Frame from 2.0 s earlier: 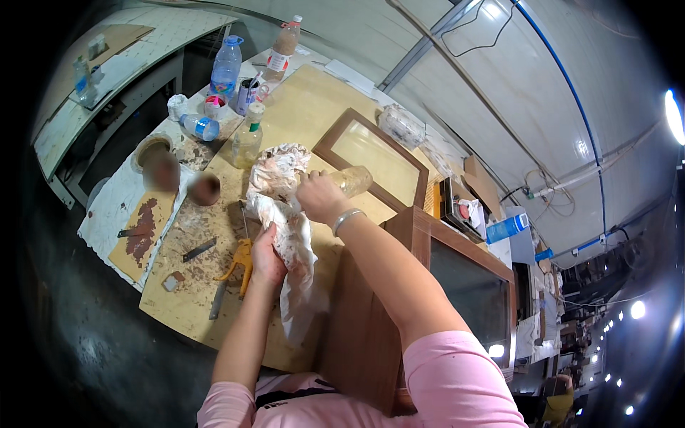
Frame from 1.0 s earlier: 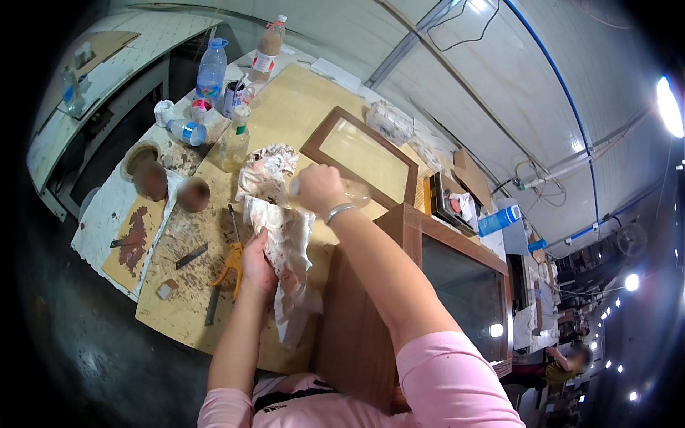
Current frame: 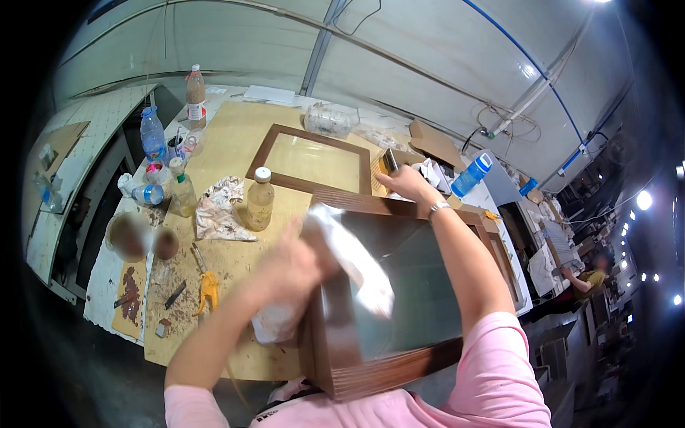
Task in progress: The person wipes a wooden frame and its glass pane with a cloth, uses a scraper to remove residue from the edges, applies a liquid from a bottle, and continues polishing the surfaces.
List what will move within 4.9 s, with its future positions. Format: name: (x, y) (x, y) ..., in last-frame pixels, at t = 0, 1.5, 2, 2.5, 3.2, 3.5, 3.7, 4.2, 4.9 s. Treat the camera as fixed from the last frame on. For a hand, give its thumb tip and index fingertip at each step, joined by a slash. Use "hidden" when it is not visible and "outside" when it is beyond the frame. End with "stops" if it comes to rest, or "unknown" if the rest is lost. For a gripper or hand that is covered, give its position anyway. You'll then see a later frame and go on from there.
stained white wiping cloth: (340, 251) (415, 215) (477, 255) (477, 243) (476, 311) (477, 305) (435, 319) (329, 398) (288, 371)
wooden door frame with glass pane: (405, 287) (440, 282) (452, 278) (433, 285) (418, 277) (411, 281) (410, 281) (429, 291) (416, 286)
left hand: (314, 274)/(304, 275) (454, 237)/(454, 216) (481, 295)/(491, 276) (482, 264)/(489, 252) (481, 365)/(491, 352) (487, 360)/(502, 339) (419, 374)/(432, 350) (354, 413)/(348, 399) (286, 378)/(277, 373)
right hand: (377, 179)/(394, 185) (490, 310)/(490, 282) (499, 314)/(500, 303) (498, 332)/(498, 325) (493, 341)/(494, 328) (495, 338)/(496, 325) (502, 333)/(502, 321) (471, 348)/(483, 318) (465, 346)/(475, 322)

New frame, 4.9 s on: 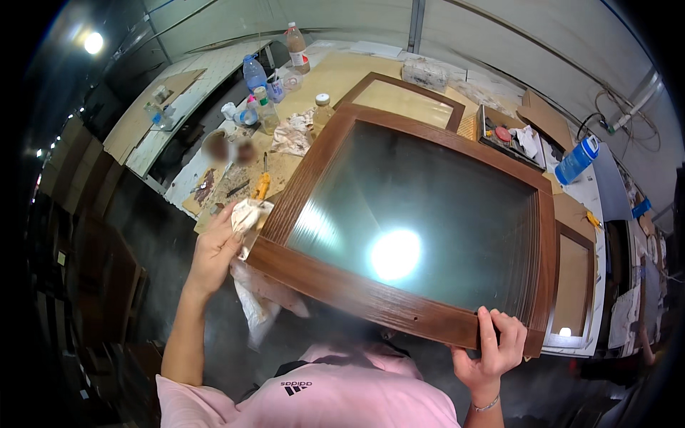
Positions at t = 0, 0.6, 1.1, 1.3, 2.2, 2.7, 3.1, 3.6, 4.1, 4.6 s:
stained white wiping cloth: (252, 241) (270, 219) (316, 163) (353, 113) (416, 219) (386, 247) (388, 246) (384, 246) (383, 245) (395, 247)
wooden door frame with glass pane: (417, 219) (411, 217) (423, 218) (426, 219) (402, 199) stops
small folded sandpaper piece: hidden hidden (209, 205) (209, 205) (218, 207) (222, 208) (254, 237) (252, 233) (243, 224) (223, 215)
left hand: (243, 241)/(245, 239) (258, 253)/(266, 234) (340, 142)/(347, 136) (356, 114)/(362, 116) (224, 203)/(226, 197) (219, 207)/(219, 204) (246, 238)/(242, 218) (248, 236)/(249, 216) (240, 227)/(240, 206) (218, 205)/(213, 211)
right hand: (457, 338)/(483, 311) (467, 336)/(487, 313) (464, 345)/(488, 314) (467, 344)/(491, 312) (405, 282)/(435, 240) (416, 272)/(394, 248) (392, 275)/(400, 265) (389, 276)/(397, 265) (389, 273)/(399, 262) (393, 273)/(405, 270)

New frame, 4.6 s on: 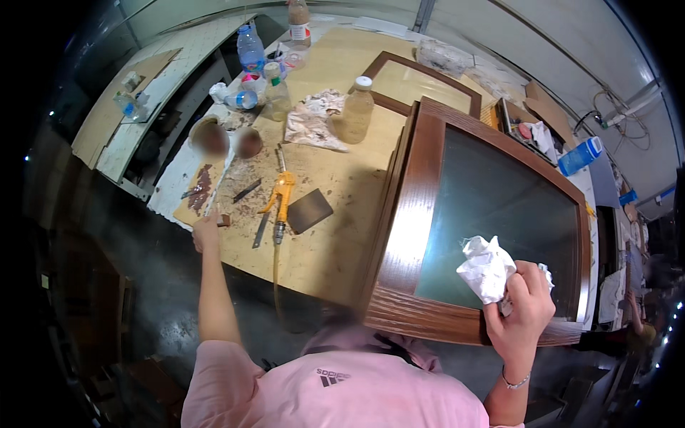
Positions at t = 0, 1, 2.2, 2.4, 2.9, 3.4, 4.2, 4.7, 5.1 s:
stained white wiping cloth: (492, 271) (438, 278) (421, 252) (369, 343) (426, 204) (453, 84) (583, 208) (583, 194) (549, 175)
wooden door frame with glass pane: (495, 223) (509, 227) (515, 234) (511, 234) (512, 235) (535, 251) (550, 253) (549, 251) (555, 256)
small folded sandpaper piece: (223, 220) (243, 228) (243, 228) (243, 228) (243, 228) hidden hidden hidden hidden
left hand: (215, 210)/(208, 216) (372, 267)/(410, 254) (380, 257)/(408, 255) (337, 331)/(357, 327) (400, 203)/(427, 191) (454, 83)/(457, 80) (573, 227)/(581, 224) (579, 208)/(586, 200) (541, 184)/(543, 167)
right hand: (490, 295)/(508, 293) (467, 320)/(481, 313) (469, 324)/(478, 321) (467, 324)/(477, 320) (469, 322)/(479, 322) (489, 336)/(511, 313) (523, 333)/(531, 311) (522, 335)/(530, 311) (528, 333)/(537, 311)

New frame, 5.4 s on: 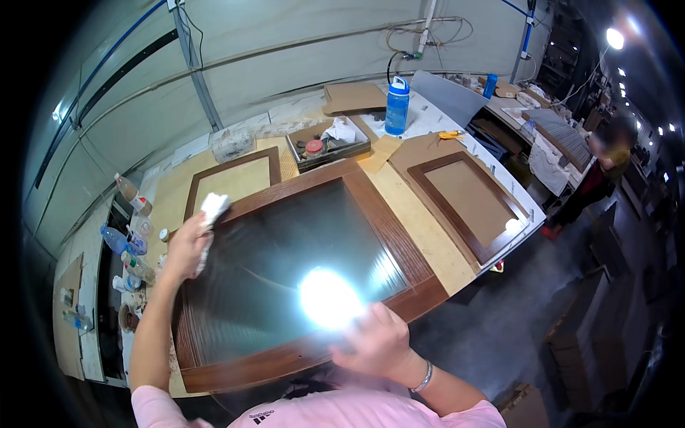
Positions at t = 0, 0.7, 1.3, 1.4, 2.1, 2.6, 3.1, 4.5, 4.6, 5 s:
stained white wiping cloth: (211, 216) (300, 237) (349, 293) (349, 256) (367, 269) (385, 256) (383, 255) (411, 254) (406, 274) (400, 273)
wooden door frame with glass pane: (300, 267) (297, 280) (298, 277) (297, 278) (290, 278) (288, 270) (291, 261) (297, 262) stops
left hand: (203, 236)/(203, 216) (287, 261)/(301, 248) (311, 299)/(339, 302) (313, 283)/(345, 272) (327, 291)/(357, 287) (357, 274)/(383, 273) (364, 268)/(382, 267) (392, 290)/(416, 282) (386, 301)/(410, 292) (382, 300)/(402, 292)
right hand: (332, 343)/(341, 322) (318, 367)/(326, 327) (311, 376)/(324, 336) (311, 377)/(325, 336) (323, 368)/(336, 333) (425, 277)/(429, 261) (428, 272)/(428, 256) (434, 273)/(429, 263) stops

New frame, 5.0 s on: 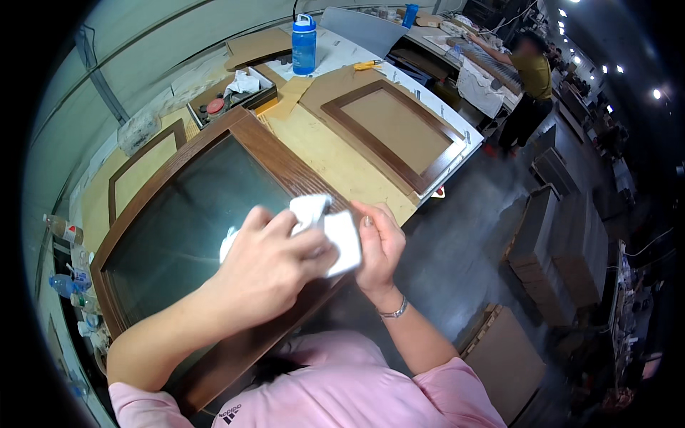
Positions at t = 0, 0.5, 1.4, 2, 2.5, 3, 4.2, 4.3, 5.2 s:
stained white wiping cloth: (319, 230) (294, 154) (225, 194) (81, 330) (116, 371) (136, 354) (151, 329) (151, 328) (138, 349)
white-capped bottle of yellowish liquid: (91, 263) (91, 263) (91, 263) (91, 263) (91, 263) (113, 278) (109, 255) (110, 254) (116, 277)
wooden door frame with glass pane: (209, 246) (207, 251) (190, 262) stops
left hand: (305, 268)/(327, 253) (289, 190)/(311, 179) (205, 247)/(198, 244) (64, 350)/(60, 340) (98, 383)/(88, 354) (129, 357)/(125, 346) (133, 321)/(126, 308) (133, 321)/(126, 308) (131, 349)/(124, 332)
right hand: (367, 221)/(355, 208) (366, 219)/(353, 205) (269, 205)/(258, 188) (90, 311)/(73, 289) (89, 354)/(95, 348) (109, 273)/(111, 258) (123, 293)/(124, 283) (123, 293)/(124, 283) (103, 252)/(106, 243)

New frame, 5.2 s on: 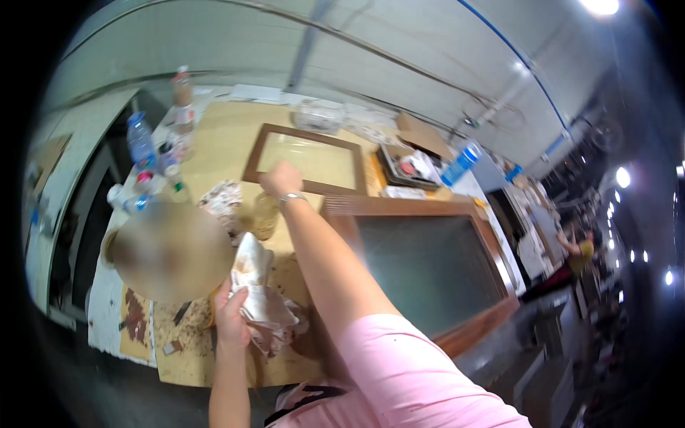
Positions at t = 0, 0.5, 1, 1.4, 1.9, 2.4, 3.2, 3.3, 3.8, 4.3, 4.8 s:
stained white wiping cloth: (260, 294) (334, 246) (488, 273) (493, 260) (495, 275) (471, 226) (355, 216) (371, 229) (456, 260) (446, 234) (451, 228)
wooden door frame with glass pane: (426, 267) (426, 267) (423, 277) (429, 278) (429, 283) (433, 286) (422, 280) (421, 279) (430, 279) stops
left hand: (253, 289)/(250, 265) (318, 258)/(317, 217) (501, 298)/(517, 295) (492, 294)/(507, 282) (494, 319)/(509, 312) (483, 251)/(489, 241) (364, 222)/(366, 213) (381, 216)/(375, 215) (473, 302)/(490, 290) (447, 270)/(467, 262) (466, 264)/(475, 245)
right hand: (273, 179)/(281, 176) (514, 244)/(513, 245) (508, 307)/(499, 302) (513, 306)/(502, 302) (516, 310)/(509, 297) stops

